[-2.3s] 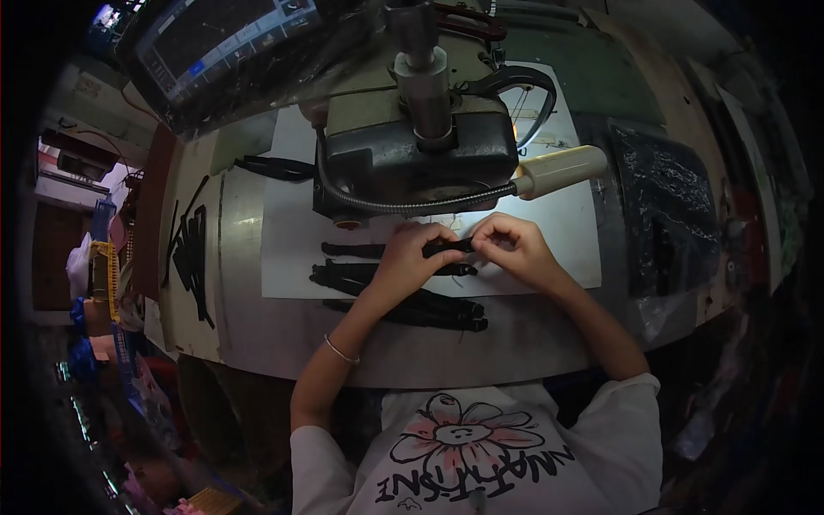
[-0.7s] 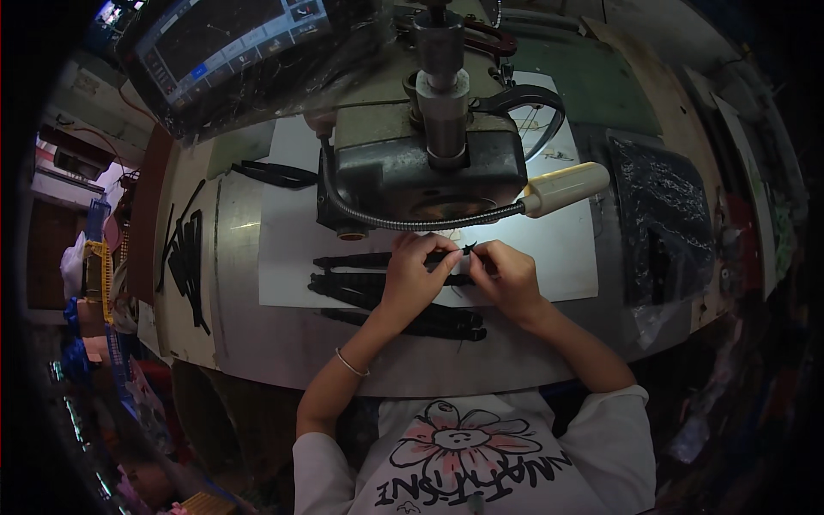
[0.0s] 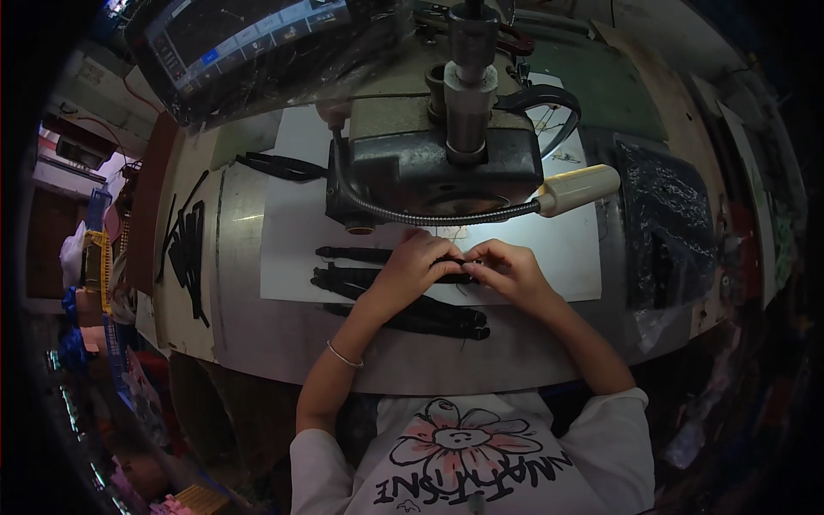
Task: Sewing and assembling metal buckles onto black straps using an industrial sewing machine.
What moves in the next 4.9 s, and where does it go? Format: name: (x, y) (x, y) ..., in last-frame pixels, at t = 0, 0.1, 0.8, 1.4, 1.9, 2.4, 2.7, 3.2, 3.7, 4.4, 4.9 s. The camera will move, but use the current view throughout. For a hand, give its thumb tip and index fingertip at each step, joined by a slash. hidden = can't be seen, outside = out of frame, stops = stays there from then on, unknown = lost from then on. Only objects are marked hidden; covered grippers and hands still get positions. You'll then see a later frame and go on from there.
black strap: (384, 256) (384, 257) (377, 243) (379, 238) hidden hidden hidden hidden (400, 225) (378, 281) (391, 271)
small dark metal buckle: (466, 263) (465, 262) (474, 224) hidden hidden hidden hidden hidden hidden (473, 290) (472, 283)
left hand: (460, 271)/(454, 258) (460, 271)/(454, 258) (429, 234)/(442, 219) (440, 231)/(451, 217) (436, 232)/(451, 221) (425, 252)/(457, 229) (427, 253)/(456, 228) (427, 252)/(457, 226) (437, 245)/(445, 221) (400, 272)/(393, 265) (287, 180)/(286, 175)
right hand: (471, 267)/(470, 259) (469, 265)/(469, 259) (468, 212)/(483, 212) (477, 222)/(475, 212) (475, 228)/(480, 216) (475, 230)/(481, 221) (479, 224)/(482, 212) (475, 227)/(480, 216) (474, 221)/(481, 219) (483, 285)/(474, 280) (484, 261)/(480, 251)

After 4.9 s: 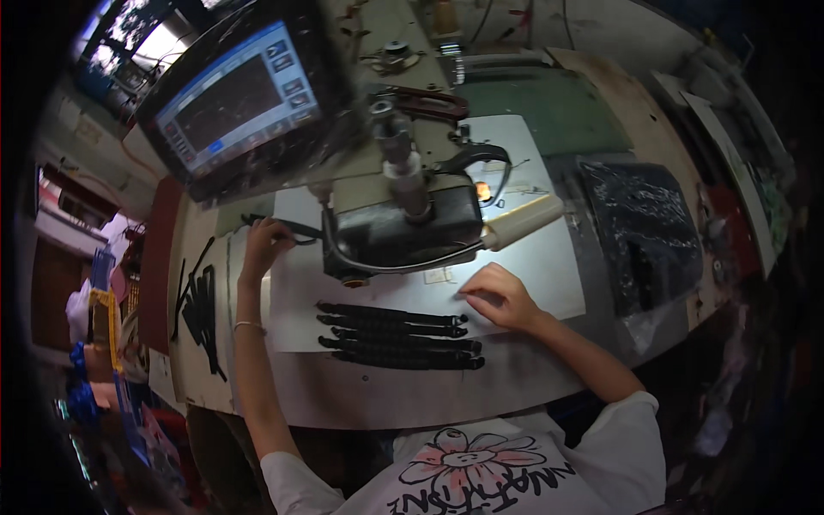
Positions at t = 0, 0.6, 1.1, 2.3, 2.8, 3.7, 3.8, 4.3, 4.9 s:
black strap: (294, 236) (314, 272) (383, 293) stops
small dark metal buckle: hidden (501, 207) (491, 291) (469, 289) (469, 288) (470, 287) (466, 287) (464, 279) (467, 286)
left hand: (289, 243)/(288, 238) (324, 266)/(322, 260) (459, 306)/(458, 290) (443, 297)/(435, 288) (385, 305)/(380, 283) (450, 293)/(442, 287) stops
right hand: (473, 298)/(469, 290) (512, 209)/(508, 204) (495, 278)/(493, 270) (475, 286)/(466, 283) (449, 306)/(447, 303) (476, 283)/(473, 284) (472, 285)/(472, 287) stops

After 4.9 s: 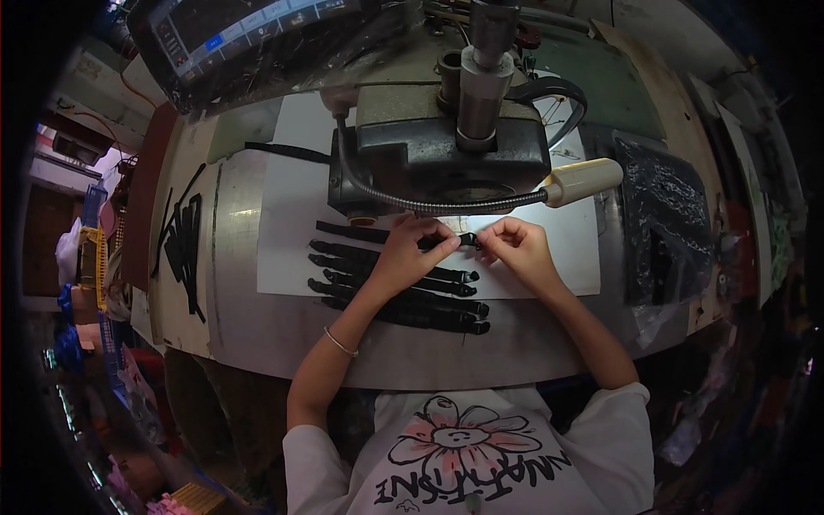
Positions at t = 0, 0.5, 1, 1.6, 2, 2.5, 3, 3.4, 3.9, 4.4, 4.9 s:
black strap: (384, 237) (382, 237) (381, 236) (379, 236) (377, 236) (376, 235) (375, 235) (378, 234) (372, 233) (394, 229) (416, 214)
small dark metal buckle: (478, 241) (472, 241) (468, 238) (467, 239) (465, 239) (466, 240) (463, 238) (462, 238) (457, 245) (464, 221) (465, 219)
left hand: (456, 244)/(447, 241) (457, 246)/(448, 244) (457, 242)/(449, 241) (452, 241)/(448, 233) (450, 242)/(447, 233) (449, 243)/(450, 232) (447, 246)/(449, 225) (450, 244)/(452, 225) (444, 251)/(441, 236) (388, 237)/(384, 215) (403, 223)/(407, 210)
right hand: (480, 235)/(481, 241) (478, 243)/(485, 244) (475, 242)/(482, 242) (468, 251)/(472, 233) (468, 246)/(467, 233) (475, 242)/(469, 227) (466, 246)/(473, 239) (468, 245)/(470, 236) (460, 250)/(465, 240) (462, 217)/(473, 216) (462, 209)/(476, 197)

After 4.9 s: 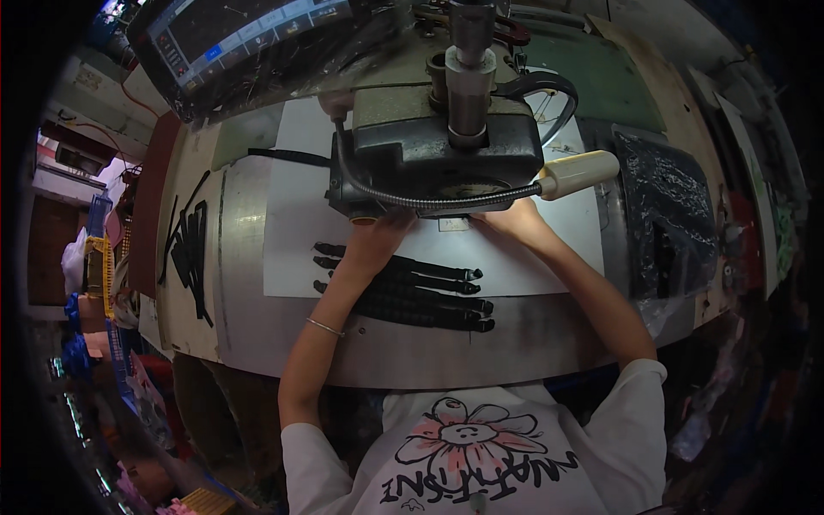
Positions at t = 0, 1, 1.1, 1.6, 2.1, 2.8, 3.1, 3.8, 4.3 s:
black strap: (420, 215) (383, 217) (382, 218) (376, 226) (377, 225) hidden hidden (387, 218) (394, 216)
left hand: (406, 224)/(410, 211) (421, 231)/(444, 217) (421, 232)/(448, 216) (427, 230)/(454, 212) (429, 231)/(448, 215) (427, 242)/(447, 217) (426, 241)/(447, 215) (424, 247)/(452, 216) (442, 234)/(448, 215)
right hand: (465, 208)/(479, 196) (464, 212)/(471, 203) (463, 212)/(471, 206) (471, 212)/(484, 204) (473, 215)/(478, 214) (474, 218)/(476, 210) (473, 215)/(474, 202) (473, 213)/(481, 209) (476, 218)/(478, 212)

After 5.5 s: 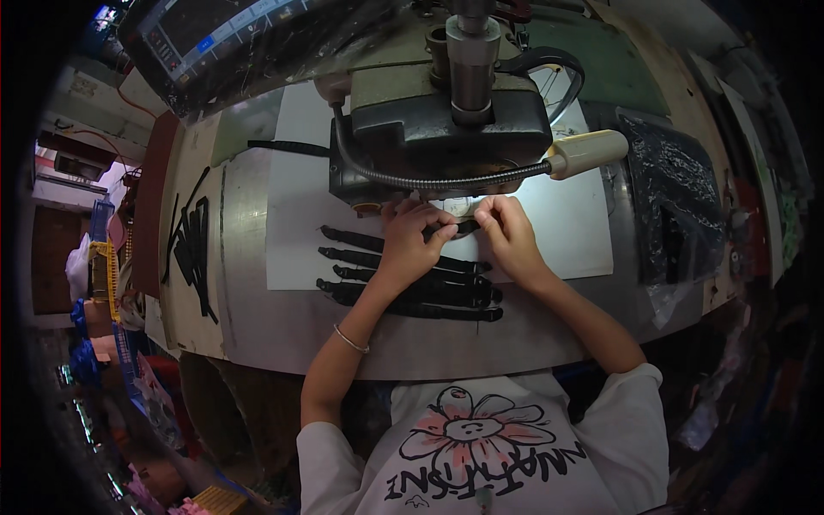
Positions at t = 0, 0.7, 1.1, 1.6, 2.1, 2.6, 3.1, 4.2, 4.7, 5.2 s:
black strap: (429, 229) (427, 232) (421, 237) (422, 236) (427, 239) (385, 223) (384, 249) (419, 228) (407, 226) (409, 225)
small dark metal buckle: (475, 224) (460, 227) (466, 241) (461, 234) (460, 235) (470, 264) (401, 312) hidden hidden hidden
left hand: (453, 229)/(448, 225) (451, 231)/(446, 228) (442, 236)/(439, 232) (443, 237)/(441, 230) (445, 241)/(444, 234) (430, 259)/(431, 240) (382, 283)/(383, 261) (450, 233)/(450, 225) (475, 240)/(472, 253) (469, 245)/(461, 252)
right hand: (479, 215)/(482, 218) (465, 236)/(468, 231) (490, 217)/(492, 214) (463, 242)/(468, 230) (461, 241)/(467, 230) (457, 266)/(461, 257) (354, 198)/(358, 190) (513, 139)/(520, 139) (492, 258)/(495, 250) (490, 242)/(477, 235)

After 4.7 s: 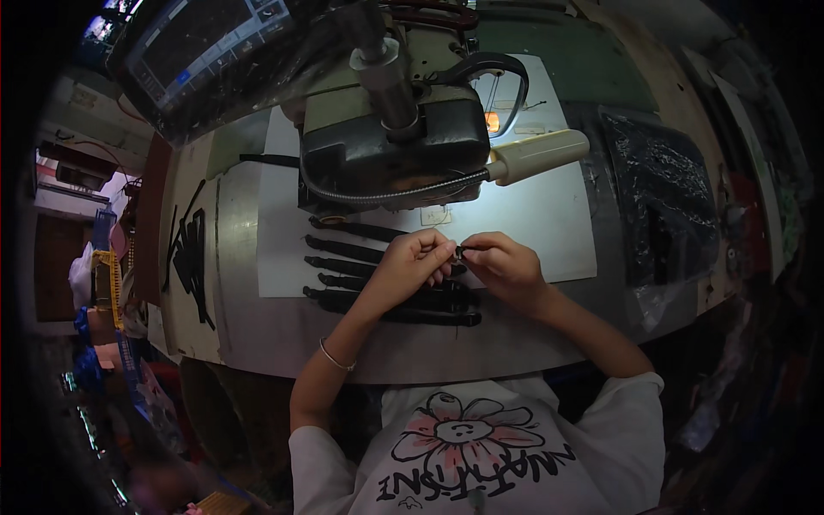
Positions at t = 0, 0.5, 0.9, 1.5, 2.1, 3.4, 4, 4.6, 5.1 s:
black strap: (386, 234) (387, 234) (385, 233) (374, 236) (378, 238) (373, 237) (366, 239) (359, 226) (366, 219)
small dark metal buckle: (460, 252) (454, 255) (466, 244) (470, 232) (465, 236) (460, 248) (454, 253) (455, 206) (454, 203)
left hand: (452, 246)/(451, 260) (446, 252)/(439, 259) (450, 251)/(442, 245) (449, 240)/(443, 231) (457, 246)/(450, 243) (454, 257)/(451, 237) (445, 262)/(438, 249) (419, 223)/(425, 211) (420, 221)/(438, 204)
right hand: (471, 264)/(472, 256) (467, 248)/(456, 242) (475, 247)/(473, 249) (476, 243)/(486, 242) (469, 245)/(479, 246) (466, 255)/(465, 247) (458, 255)/(458, 250) (453, 200)/(461, 198) (454, 200)/(467, 188)

